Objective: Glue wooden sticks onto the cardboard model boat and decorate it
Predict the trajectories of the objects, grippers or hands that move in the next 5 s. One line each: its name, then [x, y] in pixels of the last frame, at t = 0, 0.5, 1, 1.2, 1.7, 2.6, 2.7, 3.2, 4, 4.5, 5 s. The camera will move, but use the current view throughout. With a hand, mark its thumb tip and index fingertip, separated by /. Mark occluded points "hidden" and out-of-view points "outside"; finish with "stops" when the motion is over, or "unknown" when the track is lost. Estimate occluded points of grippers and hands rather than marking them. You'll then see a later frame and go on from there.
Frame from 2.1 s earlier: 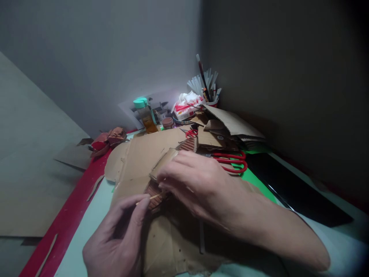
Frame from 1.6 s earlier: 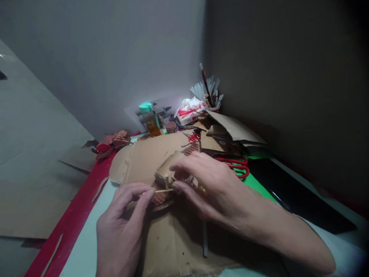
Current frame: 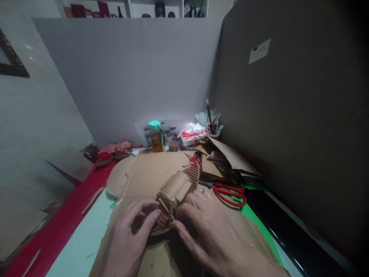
wooden stick oar: [166, 209] [168, 206] [171, 205] [172, 205] [173, 204] [175, 206] [174, 205] [175, 204] [176, 206] [179, 208] [179, 208]
left hand: [159, 208]/[158, 207] [159, 212]/[162, 212] [162, 217]/[165, 218] [164, 220]/[170, 219] [170, 211]/[170, 211] [160, 206]/[153, 195] [161, 203]/[154, 188] [173, 203]/[168, 199] [169, 202]/[164, 205] stops
right hand: [178, 218]/[179, 222] [180, 217]/[180, 221] [185, 213]/[186, 221] [184, 211]/[186, 219] [185, 211]/[186, 220] [188, 211]/[195, 219] [189, 211]/[194, 217] [190, 211]/[194, 218] [198, 199]/[198, 199] [215, 175]/[235, 197] [209, 180]/[218, 194]

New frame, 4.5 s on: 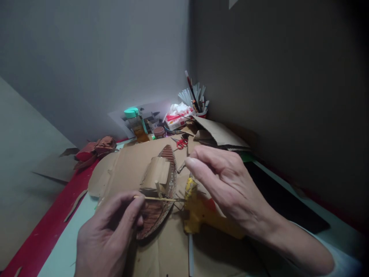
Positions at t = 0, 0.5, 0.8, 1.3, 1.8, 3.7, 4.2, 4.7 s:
yellow hot glue gun: [202, 212] [202, 212] [202, 212] [202, 212] [202, 212] [202, 212] [202, 212] [226, 224]
right hand: [190, 158]/[212, 179] [183, 164]/[192, 179] [178, 175]/[195, 188] [173, 201]/[176, 205] [172, 200]/[176, 205] unknown

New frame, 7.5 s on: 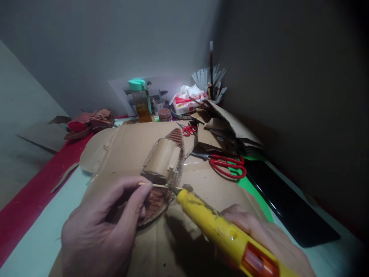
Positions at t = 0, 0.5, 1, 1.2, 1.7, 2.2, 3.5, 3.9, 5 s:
yellow hot glue gun: hidden hidden hidden [246, 206] [225, 209] [216, 215] stops
left hand: [146, 184]/[147, 186] [146, 183]/[146, 186] [148, 182]/[149, 183] [148, 183]/[148, 185] [150, 183]/[148, 186] [153, 186]/[148, 189] [147, 185]/[143, 189] [147, 185]/[143, 192] [145, 182]/[145, 186]

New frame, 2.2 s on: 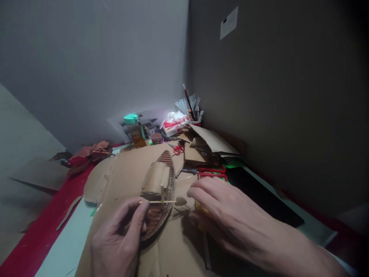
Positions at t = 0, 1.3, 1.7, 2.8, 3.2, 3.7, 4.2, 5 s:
left hand: [151, 203]/[148, 207] [147, 203]/[144, 208] [147, 203]/[144, 210] [145, 202]/[145, 205] [146, 202]/[145, 201] [140, 204]/[141, 202] [147, 202]/[142, 191] [147, 206]/[148, 193]
right hand: [200, 211]/[196, 212] [177, 207]/[178, 204] [185, 204]/[176, 203] [182, 206]/[180, 207] [180, 206]/[180, 207] [180, 207]/[180, 208] [178, 203]/[178, 208] [175, 203]/[176, 208]

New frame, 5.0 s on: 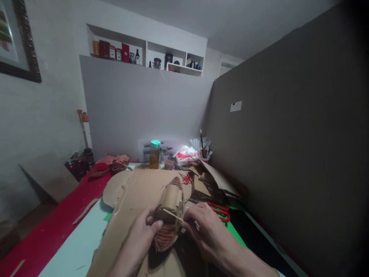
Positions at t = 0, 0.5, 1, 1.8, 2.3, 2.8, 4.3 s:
cardboard model boat: [170, 212] [157, 193] [144, 191] [145, 199] [145, 201] [145, 201] [146, 204]
wooden stick oar: [174, 215] [163, 197] [150, 192] [147, 201] [147, 202] stops
left hand: [164, 217]/[163, 209] [148, 197]/[147, 193] [136, 197]/[135, 190] [137, 204]/[133, 198] [140, 206]/[135, 200] [139, 206]/[135, 200] [140, 210]/[137, 202]
right hand: [186, 223]/[186, 227] [168, 204]/[170, 212] [155, 201]/[156, 206] [156, 206]/[158, 212] [157, 207]/[159, 212] [159, 206]/[160, 206] [156, 200]/[151, 197]

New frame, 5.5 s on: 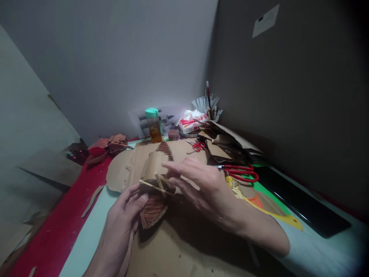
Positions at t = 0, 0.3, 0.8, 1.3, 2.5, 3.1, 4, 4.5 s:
wooden stick oar: [158, 189] [151, 184] [150, 185] [150, 184] [153, 178] [155, 177] [161, 178] [161, 181]
left hand: [153, 194]/[146, 184] [145, 190]/[139, 180] [142, 189]/[137, 181] [143, 188]/[139, 180] [140, 184]/[132, 179] [144, 167]/[140, 158] [157, 174]/[151, 181] [157, 176]/[154, 182]
right hand: [174, 180]/[163, 168] [173, 186]/[176, 180] [178, 189]/[178, 198] [175, 186]/[177, 202] [177, 185]/[180, 200] [180, 184]/[184, 199] [177, 182]/[184, 196] [176, 184]/[184, 198]

